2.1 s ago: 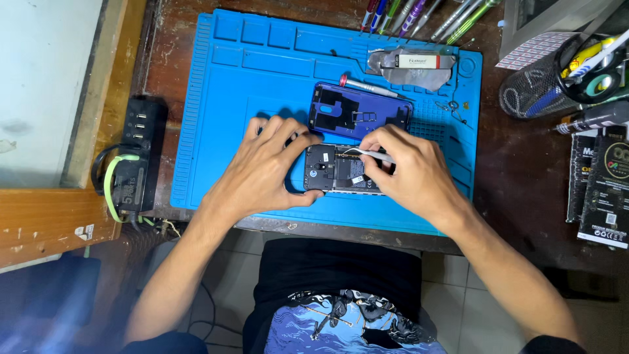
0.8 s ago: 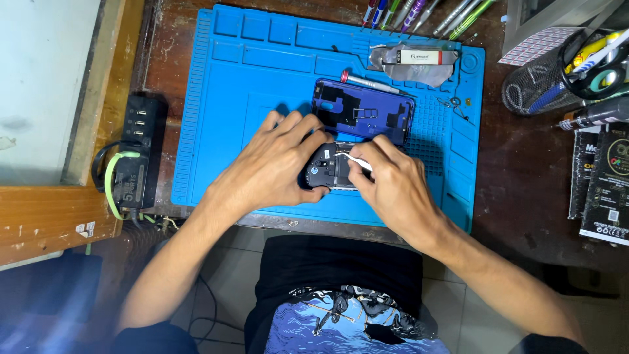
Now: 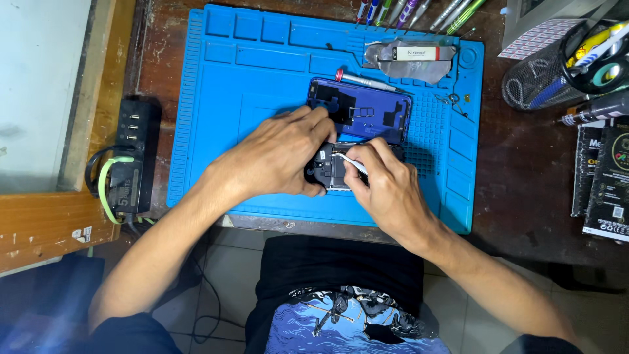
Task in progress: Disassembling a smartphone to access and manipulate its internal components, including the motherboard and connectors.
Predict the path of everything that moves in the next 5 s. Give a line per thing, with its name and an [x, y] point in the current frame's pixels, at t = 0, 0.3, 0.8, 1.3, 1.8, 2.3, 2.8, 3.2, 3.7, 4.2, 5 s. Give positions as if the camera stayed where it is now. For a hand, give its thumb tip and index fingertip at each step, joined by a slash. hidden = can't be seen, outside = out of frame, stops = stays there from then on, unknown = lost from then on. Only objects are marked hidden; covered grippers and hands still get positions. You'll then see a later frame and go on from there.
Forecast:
opened smartphone body: [347, 168] [347, 168] [347, 168] [347, 167] [354, 166] [354, 166] [354, 166] [354, 166] [361, 168] [363, 167] [396, 126]
curved metal tweezers: [358, 166] [358, 166] [358, 166] [369, 166] [401, 152] [442, 164] [440, 163] [441, 164] [444, 164] [443, 163] [530, 90]
black motherboard cover plate: [319, 165] [320, 166] [319, 166] [316, 166] [324, 101] [324, 103] [324, 104] [326, 105] [322, 90] stops
narrow black speaker cover: hidden hidden hidden hidden hidden [400, 168] [400, 168] [400, 168] [400, 168] [399, 167] [423, 85]
left hand: [316, 195]/[326, 138] [318, 196]/[324, 136] [315, 197]/[322, 134] [318, 160]/[324, 148] [329, 76]/[341, 74] [334, 89]/[337, 70] [332, 86]/[330, 70] [337, 88]/[331, 70] [368, 201]/[353, 145] [354, 193]/[355, 144] [410, 102]/[427, 71]
right hand: [350, 163]/[349, 161] [350, 163]/[350, 161] [350, 162]/[350, 161] [358, 159]/[357, 157] [383, 144]/[386, 137] [434, 153]/[437, 158] [430, 153]/[433, 157] [428, 153]/[433, 157] [433, 153]/[437, 154] [424, 155]/[415, 152] [542, 62]/[516, 45]

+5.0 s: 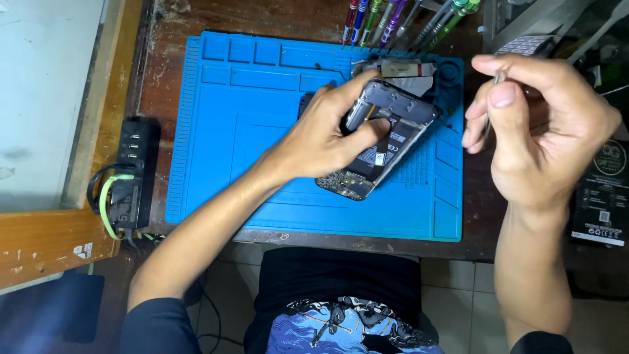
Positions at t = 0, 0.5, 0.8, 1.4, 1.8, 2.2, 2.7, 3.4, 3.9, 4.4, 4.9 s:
opened smartphone body: [378, 141] [364, 137] [367, 145] [367, 146] [356, 146] [356, 148] [360, 145] [364, 147] [368, 149] [368, 167] [373, 151]
curved metal tweezers: [492, 106] [439, 123] [444, 126] [438, 122] [430, 139] [426, 139] [426, 138] [441, 147] [448, 139] [410, 154] [445, 151]
narrow black speaker cover: [401, 102] [373, 112] [371, 130] [369, 125] [357, 111] [358, 114] [364, 116] [370, 126] [374, 132] [372, 163] [385, 138]
left hand: [387, 119]/[401, 90] [380, 127]/[362, 106] [379, 140]/[363, 120] [378, 134]/[359, 117] [368, 119]/[349, 103] [371, 121]/[352, 106] [376, 127]/[357, 109] [379, 140]/[364, 117] [378, 147]/[366, 123] [387, 165]/[373, 143] [388, 151]/[381, 126]
right hand: [498, 82]/[478, 66] [416, 109]/[420, 105] [419, 120]/[428, 116] [419, 119]/[433, 129] [410, 119]/[416, 126] [407, 118]/[411, 124] [400, 121]/[412, 123] [414, 124]/[421, 133] [429, 123]/[444, 123] [400, 152]/[410, 155] [427, 144]/[438, 145]

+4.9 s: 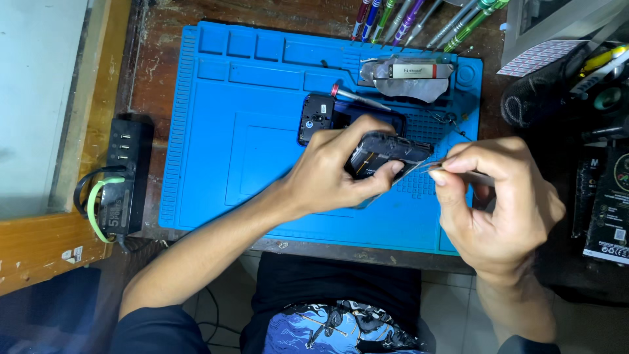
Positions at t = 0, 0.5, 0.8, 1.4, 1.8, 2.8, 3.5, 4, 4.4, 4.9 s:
opened smartphone body: [381, 163] [326, 194] [317, 199] [316, 200] [316, 200] [320, 201] stops
curved metal tweezers: [464, 174] [428, 164] [402, 166] [389, 170] [389, 170] [388, 166] [389, 153] [390, 147] [395, 148] [398, 151]
narrow black speaker cover: [395, 148] [373, 174] [359, 180] [360, 182] [360, 182] [364, 191] [364, 190] [364, 187] [366, 188] [368, 190]
left hand: [399, 167]/[392, 138] [364, 191]/[337, 181] [350, 199]/[350, 168] [348, 198]/[331, 186] [349, 199]/[338, 184] [351, 205]/[334, 190] [352, 206]/[330, 189] [349, 204]/[343, 181] [350, 205]/[369, 173] [350, 208]/[349, 169]
right hand: [444, 166]/[456, 166] [402, 161]/[422, 157] [377, 173]/[380, 166] [372, 171]/[371, 169] [372, 170]/[371, 169] [382, 172]/[377, 174] [375, 163]/[375, 175] [372, 160]/[369, 168] [372, 164]/[369, 169] [373, 165]/[371, 167]

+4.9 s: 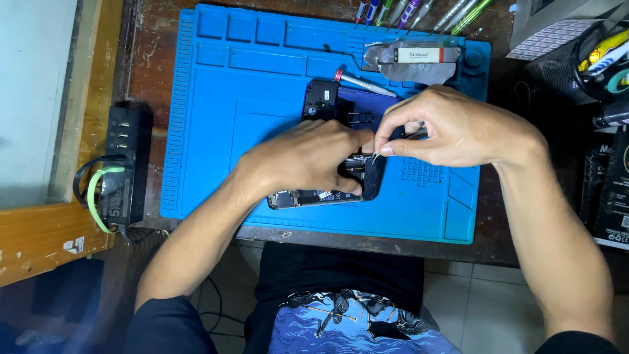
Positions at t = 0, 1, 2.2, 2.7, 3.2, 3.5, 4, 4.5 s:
curved metal tweezers: [405, 138] [415, 163] [419, 165] [406, 184] [437, 157] [452, 109] [418, 117] [427, 164]
narrow black speaker cover: [374, 178] [375, 190] [375, 192] [375, 192] [397, 171] [414, 120] [390, 133] [390, 128]
left hand: [355, 197]/[354, 157] [362, 218]/[366, 162] [361, 220]/[365, 162] [365, 217]/[362, 165] [364, 202]/[365, 163] [356, 109]/[333, 112] [346, 110]/[325, 108] [345, 108]/[325, 107]
right hand: [379, 153]/[377, 155] [397, 163]/[387, 166] [394, 160]/[392, 161] [388, 188]/[377, 174] [405, 167]/[403, 145] [426, 105]/[428, 95] [393, 114]/[393, 101] [421, 158]/[402, 142]

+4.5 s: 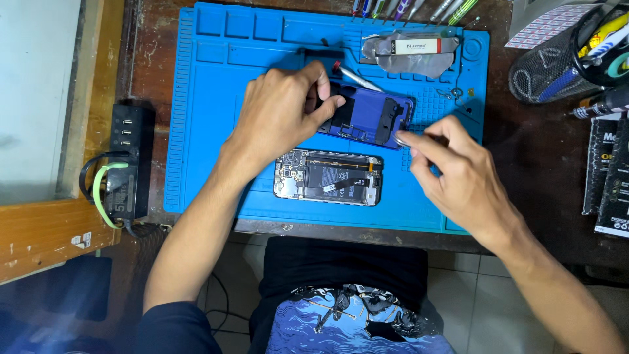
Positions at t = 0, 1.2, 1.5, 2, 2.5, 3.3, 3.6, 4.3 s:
opened smartphone body: [328, 178] [325, 176] [326, 178] [360, 106] [340, 116] [354, 125] stops
curved metal tweezers: [425, 153] [433, 185] stops
black motherboard cover plate: hidden [320, 111] [319, 111] hidden hidden [316, 94] stops
left hand: [342, 100]/[321, 99] [329, 84]/[309, 91] [331, 83]/[312, 93] [367, 129]/[393, 75] [344, 119]/[351, 113] [349, 132]/[355, 132] [356, 137]/[354, 140] [354, 132]/[378, 114]
right hand: [418, 148]/[399, 132] [328, 210]/[328, 148] [330, 203]/[331, 150] [356, 144]/[397, 89] [344, 142]/[388, 102] [369, 117]/[367, 119] [372, 118]/[374, 124] [373, 120]/[379, 125]

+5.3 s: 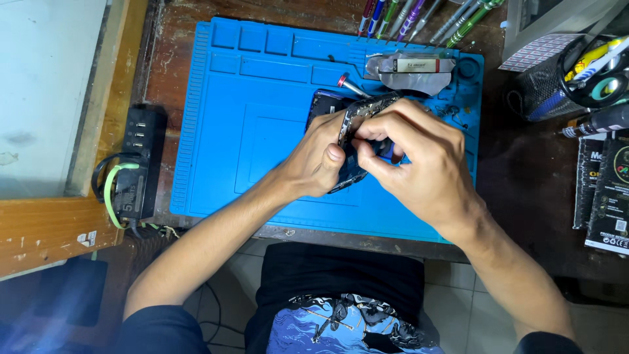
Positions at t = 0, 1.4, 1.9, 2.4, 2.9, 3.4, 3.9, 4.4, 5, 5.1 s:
opened smartphone body: [358, 140] [365, 135] [366, 137] [369, 138] [364, 133] [357, 129] [357, 132] [360, 134] [343, 118] [342, 115]
curved metal tweezers: [422, 185] [422, 185] [422, 185] [422, 185] [422, 185] [422, 185] [427, 186] [431, 186] [427, 171] [421, 172]
left hand: [334, 152]/[382, 136] [361, 113]/[361, 141] [342, 116]/[396, 116] [346, 125]/[397, 122] [346, 94]/[393, 120] [371, 103]/[388, 126] [377, 123]/[384, 124] [373, 137]/[394, 122] [319, 69]/[371, 76] [304, 64]/[367, 75]
right hand: [362, 136]/[362, 138] [389, 122]/[390, 126] [391, 124]/[392, 129] [393, 130]/[398, 137] [387, 140]/[400, 145] [376, 175]/[386, 175] [402, 156]/[413, 154] [418, 177]/[420, 177] [390, 166]/[391, 158] [380, 170]/[378, 160]

